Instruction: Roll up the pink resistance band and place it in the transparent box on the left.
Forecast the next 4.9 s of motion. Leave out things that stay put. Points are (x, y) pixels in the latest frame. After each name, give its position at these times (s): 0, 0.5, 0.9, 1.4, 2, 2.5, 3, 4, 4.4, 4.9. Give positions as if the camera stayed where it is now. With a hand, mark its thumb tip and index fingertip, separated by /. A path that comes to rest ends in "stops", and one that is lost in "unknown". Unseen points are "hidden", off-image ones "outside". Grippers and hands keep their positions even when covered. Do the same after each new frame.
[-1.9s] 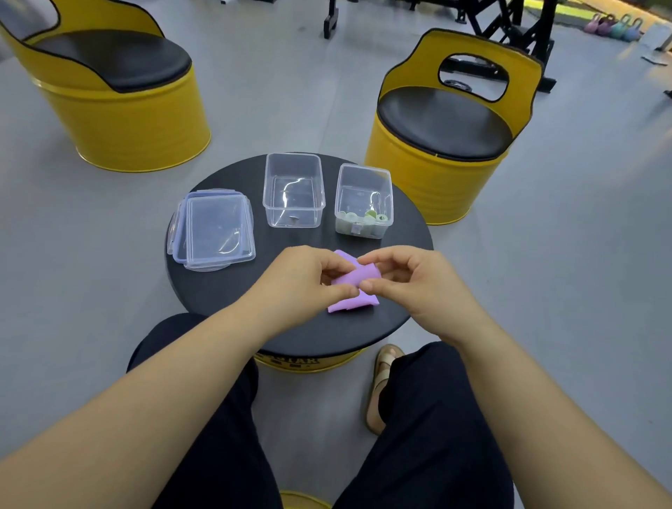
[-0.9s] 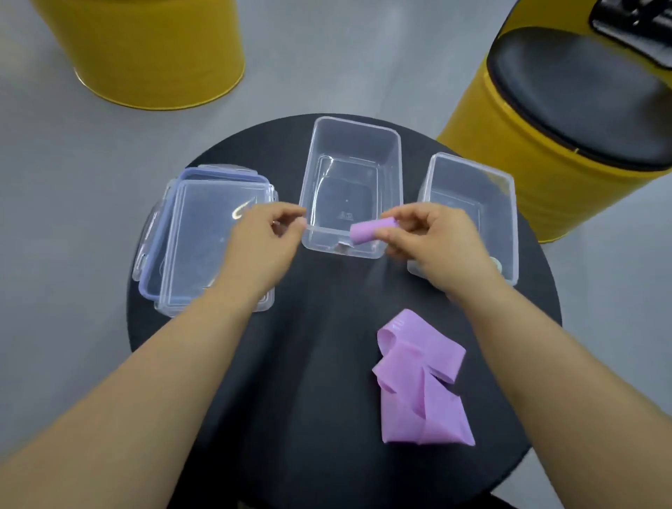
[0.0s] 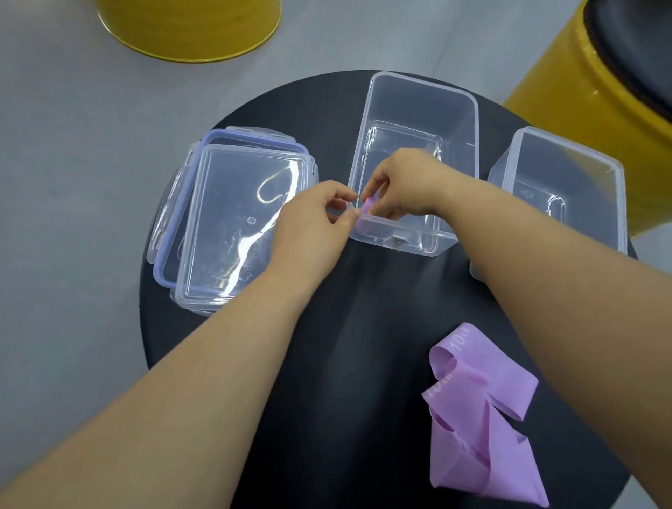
rolled pink resistance band: (366, 211) (362, 216) stops
pink resistance band: (478, 441) (478, 441) (478, 441) (478, 441) (478, 441) (478, 441) (478, 441) (478, 441) (478, 441) (474, 424)
left hand: (355, 206)/(357, 195) (358, 203)/(359, 196) (357, 205)/(358, 195) (357, 205)/(355, 180) (357, 205)/(356, 182) (356, 206)/(357, 182) (356, 205)/(355, 182) (351, 204)/(349, 188) (439, 310)/(442, 313) (477, 387)/(478, 386)
right hand: (366, 212)/(363, 207) (362, 213)/(355, 209) (359, 212)/(358, 212) (357, 222)/(363, 214) (360, 219)/(362, 217) (360, 216)/(366, 215) (360, 212)/(365, 216) (371, 186)/(373, 193) (459, 343)/(455, 328) (489, 396)/(495, 407)

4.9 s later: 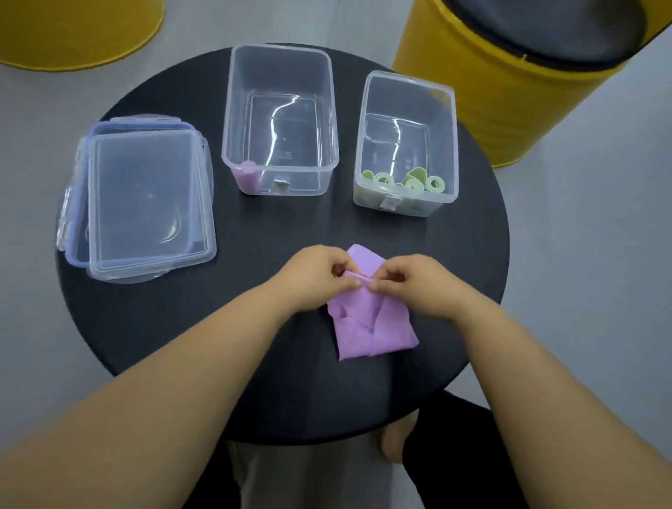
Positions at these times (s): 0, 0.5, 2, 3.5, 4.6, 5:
pink resistance band: (371, 315) (365, 254) (342, 230) (330, 298) (312, 280) (340, 264)
pink resistance band: (365, 259) (359, 314) (362, 308) (366, 336) (390, 342) (379, 333)
left hand: (357, 281)/(358, 281) (324, 218)/(341, 226) (292, 188)/(291, 192) (303, 310)/(300, 308) (323, 256)/(325, 264) (329, 222)/(313, 257)
right hand: (367, 286)/(374, 293) (392, 262)/(394, 248) (395, 234)/(384, 235) (347, 288)/(358, 281) (340, 291)/(333, 234) (370, 249)/(358, 243)

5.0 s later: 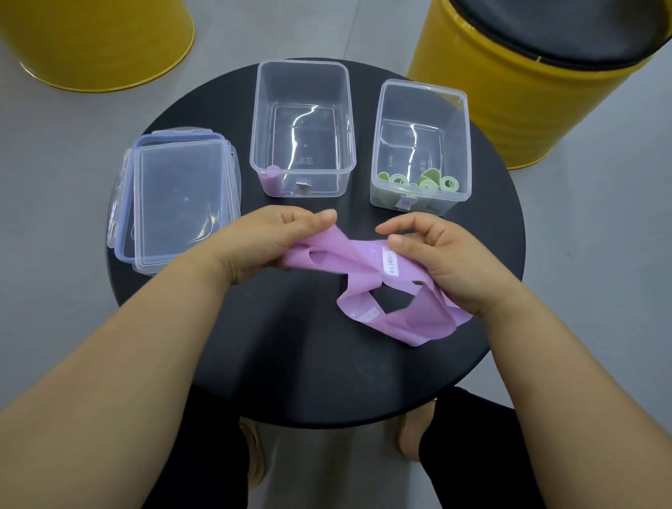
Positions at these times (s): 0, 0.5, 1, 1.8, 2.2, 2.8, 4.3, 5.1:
pink resistance band: (357, 255) (366, 244) (507, 418) hidden hidden outside hidden hidden
left hand: (346, 215)/(332, 249) (323, 199)/(326, 225) (339, 355)/(377, 361) unknown
right hand: (385, 241)/(373, 235) (396, 262)/(393, 267) outside/(642, 465) unknown

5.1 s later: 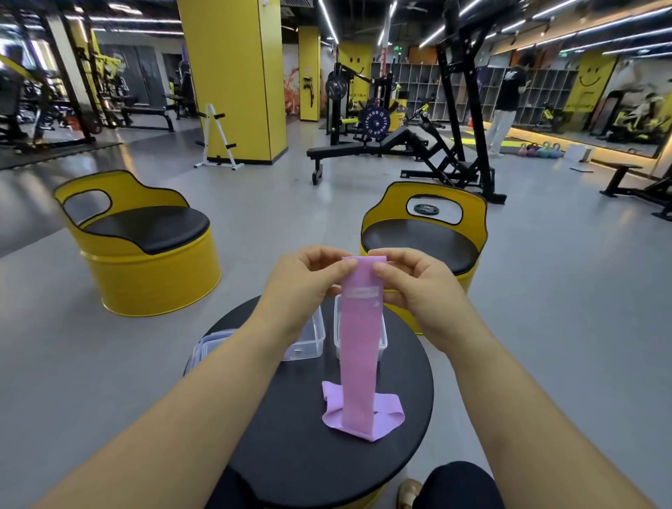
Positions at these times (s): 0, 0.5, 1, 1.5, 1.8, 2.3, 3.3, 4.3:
pink resistance band: (360, 341) (353, 339) (351, 356) (360, 359) (362, 370) (348, 360) (360, 362) (354, 360)
left hand: (354, 259)/(356, 260) (362, 270)/(363, 270) (361, 272)/(365, 271) (356, 282)/(365, 281) (350, 289)/(364, 291) (360, 292)/(365, 288) (363, 286)/(370, 280) (367, 287)/(366, 279)
right hand: (374, 263)/(367, 255) (363, 268)/(361, 271) (373, 270)/(364, 267) (375, 281)/(367, 276) (371, 287)/(365, 284) (368, 290)/(359, 287) (367, 285)/(363, 277) (365, 286)/(365, 276)

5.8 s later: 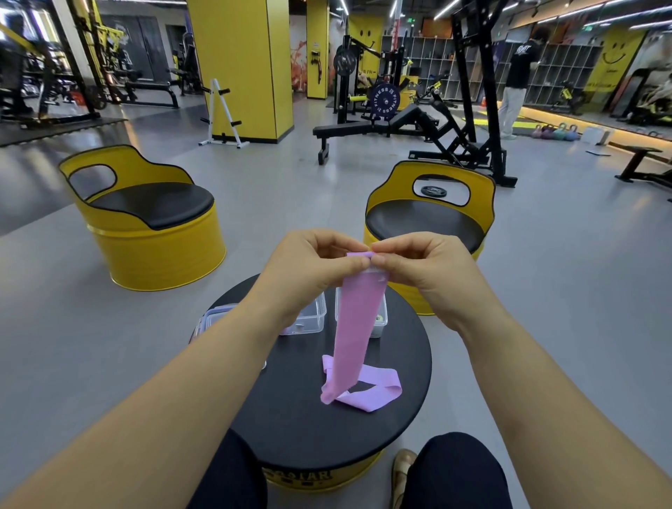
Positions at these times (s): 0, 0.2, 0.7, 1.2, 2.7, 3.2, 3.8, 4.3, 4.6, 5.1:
pink resistance band: (355, 323) (359, 327) (362, 321) (348, 318) (347, 323) (348, 330) (327, 336) (330, 334) (327, 344) (331, 340)
left hand: (369, 260)/(373, 253) (368, 258)/(372, 254) (365, 263)/(366, 250) (360, 262)/(365, 254) (363, 266)/(363, 259) (364, 274)/(377, 292) (366, 284)/(376, 298) (369, 276)/(378, 293) (369, 268)/(381, 292) (384, 277)/(383, 299)
right hand: (369, 257)/(369, 247) (369, 262)/(368, 250) (369, 252)/(368, 252) (366, 257)/(367, 246) (367, 270)/(365, 254) (365, 305)/(348, 253) (369, 327)/(339, 279) (369, 319)/(348, 277) (365, 325)/(346, 270) (374, 317)/(357, 273)

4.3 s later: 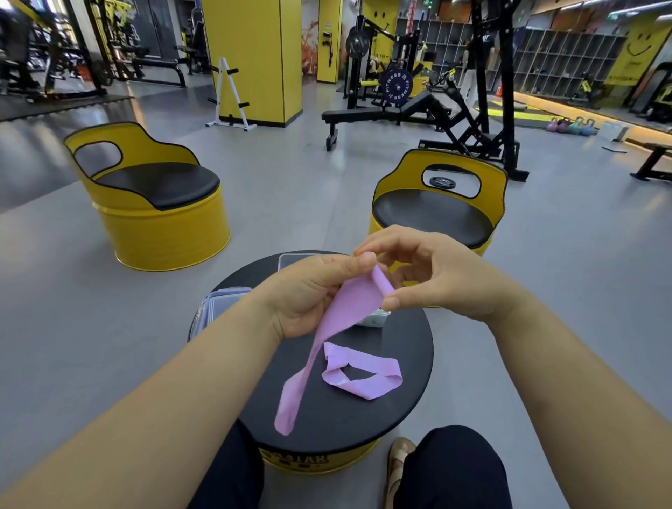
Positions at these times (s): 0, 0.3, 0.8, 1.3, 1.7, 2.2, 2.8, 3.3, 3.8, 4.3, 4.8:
pink resistance band: (336, 320) (333, 330) (337, 327) (339, 332) (339, 321) (346, 318) (348, 309) (387, 302) (381, 320) (376, 320) (381, 309)
left hand: (381, 261)/(389, 280) (380, 253)/(391, 279) (397, 262)/(394, 287) (399, 276)/(397, 297) (397, 266)/(398, 289) (400, 263)/(403, 282) (383, 248)/(386, 259) (388, 251)/(385, 242) (388, 257)/(386, 243) (386, 259)/(391, 249) (383, 256)/(386, 245)
right hand: (378, 306)/(357, 262) (373, 313)/(355, 254) (383, 304)/(367, 258) (384, 301)/(369, 263) (388, 309)/(371, 259) (392, 291)/(378, 238) (382, 258)/(379, 249) (392, 250)/(388, 239) (394, 250)/(389, 251) (390, 260)/(391, 250) (388, 259)/(386, 248)

